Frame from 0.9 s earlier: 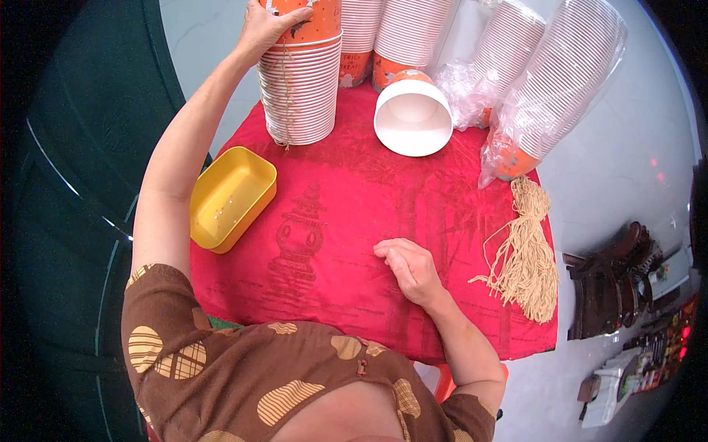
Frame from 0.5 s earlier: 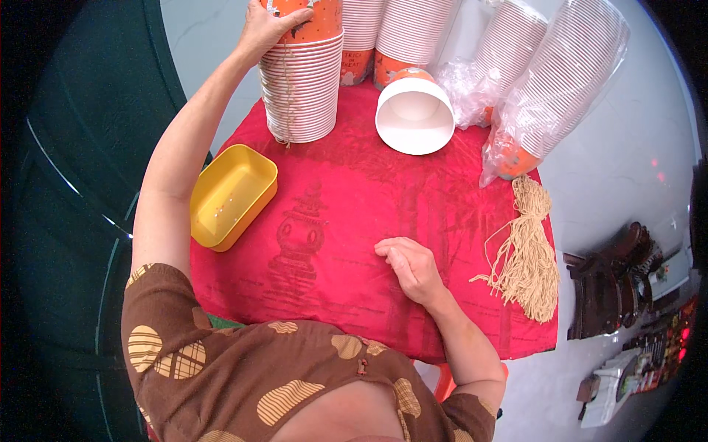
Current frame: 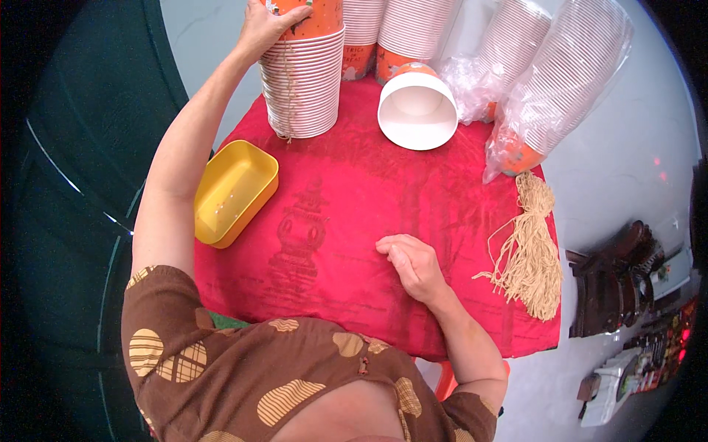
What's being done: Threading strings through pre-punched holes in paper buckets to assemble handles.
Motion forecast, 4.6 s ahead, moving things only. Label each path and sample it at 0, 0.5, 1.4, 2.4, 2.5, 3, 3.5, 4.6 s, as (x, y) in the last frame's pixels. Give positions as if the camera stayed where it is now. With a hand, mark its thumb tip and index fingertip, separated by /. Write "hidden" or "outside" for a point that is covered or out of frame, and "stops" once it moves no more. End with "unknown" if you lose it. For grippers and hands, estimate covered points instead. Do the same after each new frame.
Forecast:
orange paper bucket with white interior: (417, 110) (417, 110) (417, 110) (423, 116) (427, 119) (430, 154) (434, 199) (431, 203)
left hand: (307, 8)/outside (303, 8)/(286, 1) (378, 115)/(365, 111) (383, 121)/(383, 118) (387, 125)/(389, 119) (371, 116)/(381, 122) (436, 119)/(446, 122) (435, 179)/(425, 169)

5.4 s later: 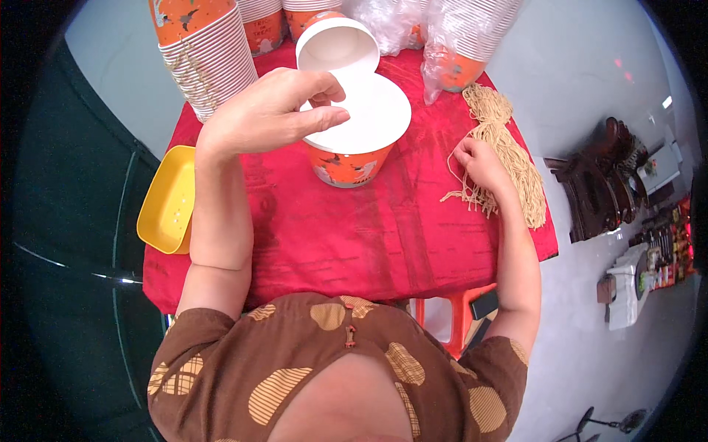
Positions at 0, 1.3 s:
tan string: (450, 162) (420, 126)
left hand: (341, 115)/(336, 98) (367, 117)/(369, 115)
right hand: (458, 152)/(459, 156) (444, 115)/(432, 124)

